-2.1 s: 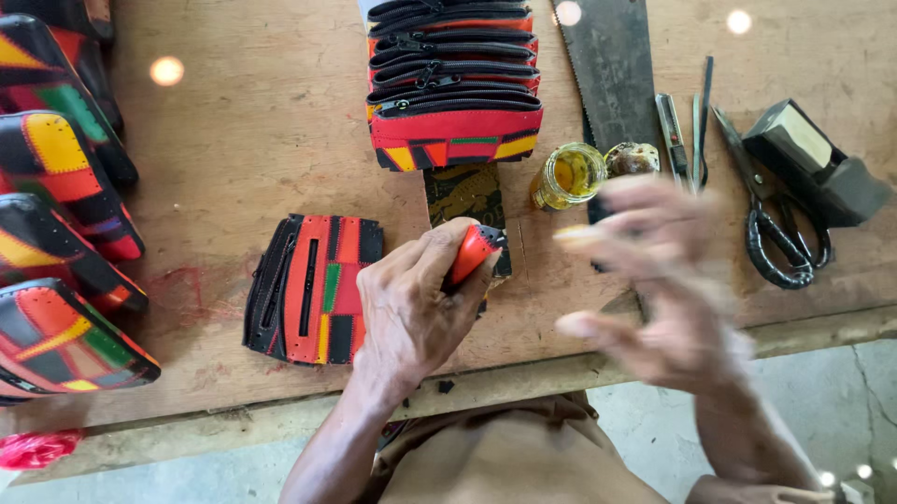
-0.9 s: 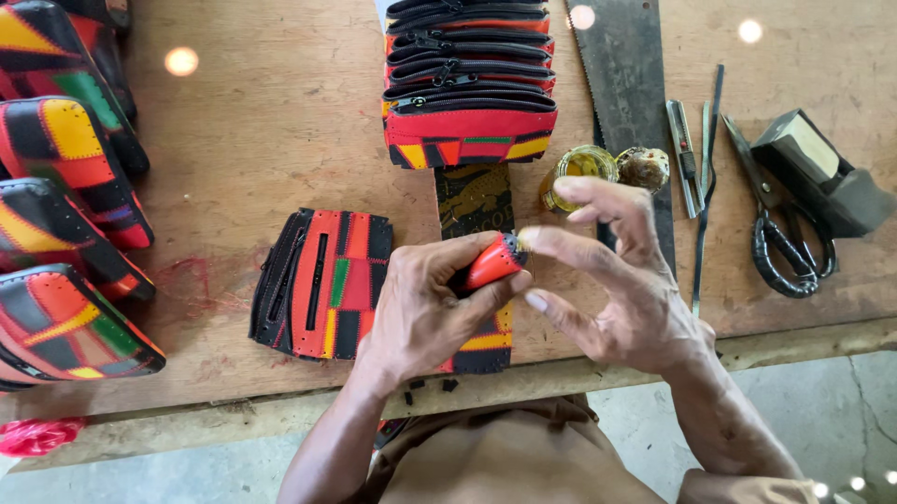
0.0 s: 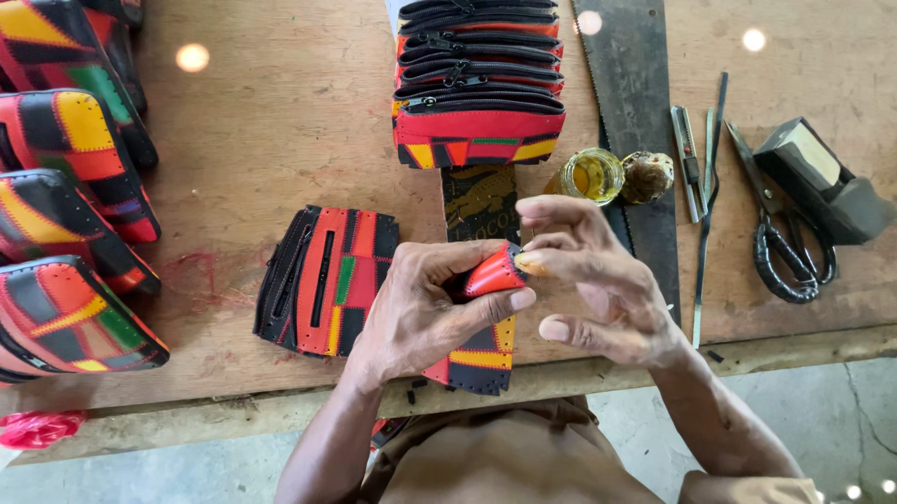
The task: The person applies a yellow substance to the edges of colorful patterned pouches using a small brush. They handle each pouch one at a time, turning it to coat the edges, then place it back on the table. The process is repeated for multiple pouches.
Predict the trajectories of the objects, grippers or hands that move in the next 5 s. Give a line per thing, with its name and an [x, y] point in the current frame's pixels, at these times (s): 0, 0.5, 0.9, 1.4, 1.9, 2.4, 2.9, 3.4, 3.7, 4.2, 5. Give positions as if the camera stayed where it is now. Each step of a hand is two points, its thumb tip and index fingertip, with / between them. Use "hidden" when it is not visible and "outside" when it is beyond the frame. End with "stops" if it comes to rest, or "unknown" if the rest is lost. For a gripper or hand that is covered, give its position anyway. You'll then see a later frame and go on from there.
patchwork zip pouch with orange band: [485, 311] [488, 305] [496, 292] [514, 304] [466, 274] [469, 273] [472, 268] [466, 263] [467, 262] [466, 263] [482, 279]
left hand: [526, 301]/[517, 271] [533, 317]/[510, 256] [529, 312]/[496, 238] [551, 358]/[534, 254] [504, 282]/[499, 233] [516, 279]/[492, 226] [513, 273]/[495, 225] [504, 273]/[495, 220] [502, 270]/[493, 220] [502, 272]/[493, 223] [530, 307]/[511, 249]
right hand: [551, 339]/[534, 273] [866, 308]/[836, 194] [542, 291]/[594, 171] [543, 286]/[607, 174] [605, 254]/[617, 190] [587, 236]/[595, 174] [638, 234]/[653, 193] [541, 311]/[540, 248] [541, 299]/[537, 244] [542, 294]/[535, 250] [540, 294]/[543, 243]

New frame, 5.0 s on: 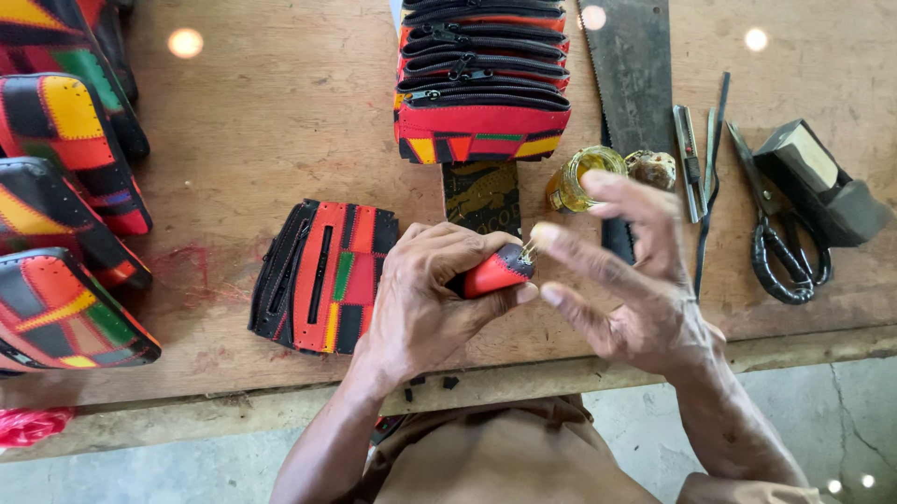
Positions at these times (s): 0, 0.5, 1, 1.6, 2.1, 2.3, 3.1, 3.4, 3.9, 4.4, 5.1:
patchwork zip pouch with orange band: [484, 274] [484, 278] [460, 279] [497, 229] [487, 267] [486, 266] [496, 252] [497, 252] [496, 250] [494, 276] [489, 305]
left hand: [532, 303]/[514, 245] [527, 310]/[515, 250] [443, 330]/[463, 249] [537, 321]/[493, 209] [518, 277]/[495, 215] [519, 276]/[494, 221] [526, 259]/[506, 226] [523, 262]/[508, 221] [522, 263]/[506, 223] [530, 298]/[515, 245] [522, 330]/[515, 292]
right hand: [541, 290]/[546, 239] [552, 329]/[529, 272] [815, 266]/[846, 164] [563, 263]/[647, 166] [614, 234]/[634, 180] [580, 232]/[597, 179] [591, 311]/[603, 249] [551, 302]/[554, 242] [556, 281]/[550, 240] [545, 280]/[540, 235] [596, 236]/[545, 257]

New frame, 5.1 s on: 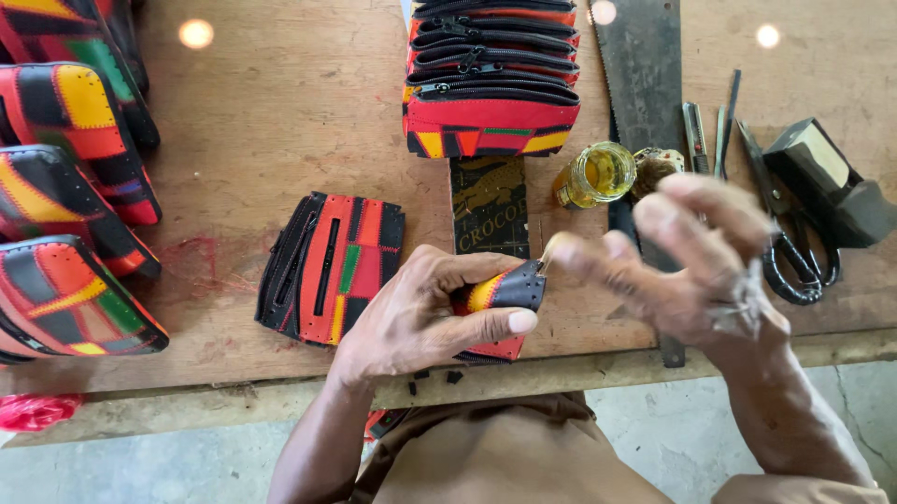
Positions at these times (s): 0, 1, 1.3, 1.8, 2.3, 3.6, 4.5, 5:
patchwork zip pouch with orange band: [498, 301] [498, 266] [501, 263] [517, 304] [500, 267] [504, 268] [494, 257] [500, 254]
left hand: [531, 326]/[523, 288] [541, 294]/[519, 234] [539, 303]/[511, 239] [560, 325]/[561, 220] [514, 274]/[516, 215] [536, 267]/[511, 166] [507, 238]/[506, 176] [510, 246]/[514, 182]
right hand: [605, 233]/[554, 254] [728, 278]/[790, 190] [562, 259]/[626, 160] [560, 270]/[629, 167] [613, 245]/[622, 177] [545, 243]/[588, 162] [559, 262]/[579, 208] [553, 251]/[555, 220]

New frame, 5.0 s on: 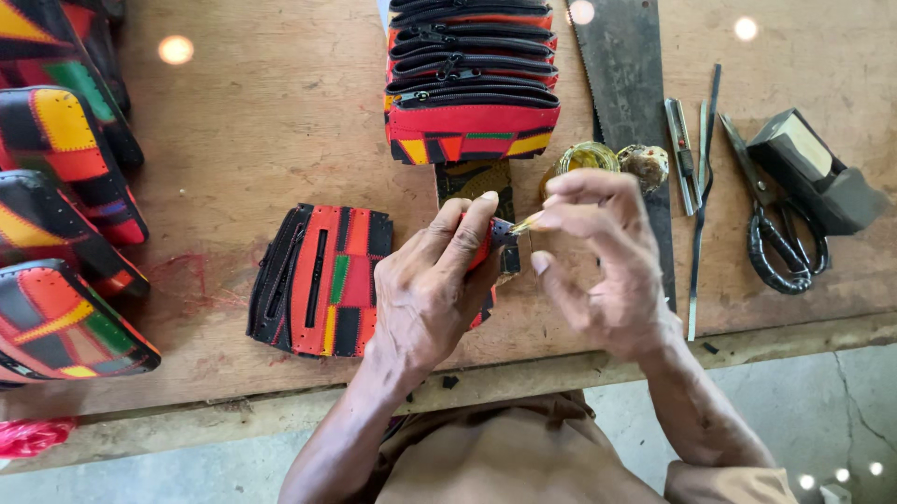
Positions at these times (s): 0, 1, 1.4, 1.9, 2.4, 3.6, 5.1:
patchwork zip pouch with orange band: [479, 263] [469, 304] [465, 324] [448, 350] [429, 370] [460, 301] [478, 281]
left hand: [491, 255]/[488, 192] [504, 276]/[495, 211] [509, 294]/[508, 230] [506, 324]/[518, 257] [486, 360]/[522, 320] [486, 315]/[508, 220] [413, 282]/[432, 247]
right hand: [533, 258]/[531, 227] [543, 249]/[517, 226] [545, 272]/[522, 256] [541, 278]/[522, 263] [559, 301]/[520, 297] [527, 299]/[510, 282] [588, 229]/[593, 150]

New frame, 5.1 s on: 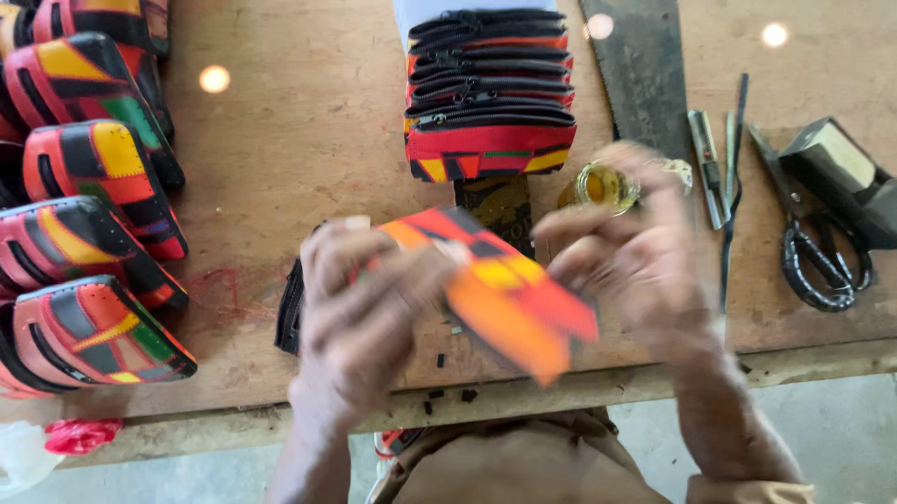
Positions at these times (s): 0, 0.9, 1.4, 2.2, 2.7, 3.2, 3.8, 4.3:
patchwork zip pouch with orange band: [491, 291] [394, 209] [427, 247] [509, 150] [492, 161] stops
red patchwork zip pouch with green patch: [297, 301] [297, 301] [297, 301] [297, 301] [361, 283] [390, 291] [507, 293] [509, 264]
left hand: [429, 291]/[446, 258] [329, 255]/[351, 222] [379, 259]/[368, 227] [492, 147]/[489, 120] [369, 263]/[316, 195] [392, 264]/[354, 230] [502, 272]/[496, 212] [516, 273]/[510, 227]
right hand: [604, 240]/[611, 160] [703, 223]/[773, 179] [694, 218]/[762, 178] [687, 219]/[753, 174] [659, 219]/[737, 168] [561, 214]/[666, 109] [550, 304]/[626, 186] [602, 272]/[641, 179]

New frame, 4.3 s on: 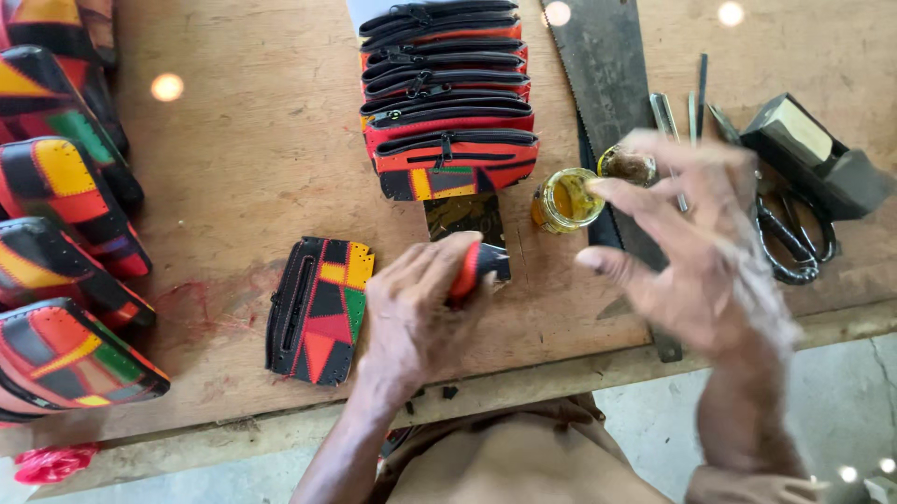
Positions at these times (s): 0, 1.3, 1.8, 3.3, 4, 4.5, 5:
red patchwork zip pouch with green patch: [471, 270] [475, 262] [474, 261] [426, 396] [422, 352] [468, 306] [468, 292]
left hand: [487, 276]/[476, 231] [493, 263]/[477, 219] [489, 272]/[480, 222] [483, 377]/[505, 315] [421, 322]/[521, 291] [445, 287]/[449, 257] [521, 310]/[490, 234]
right hand: [571, 269]/[599, 174] [535, 327]/[535, 245] [524, 298]/[530, 234] [532, 354]/[512, 289] [578, 325]/[708, 183] [524, 268]/[565, 158] [537, 301]/[567, 182]

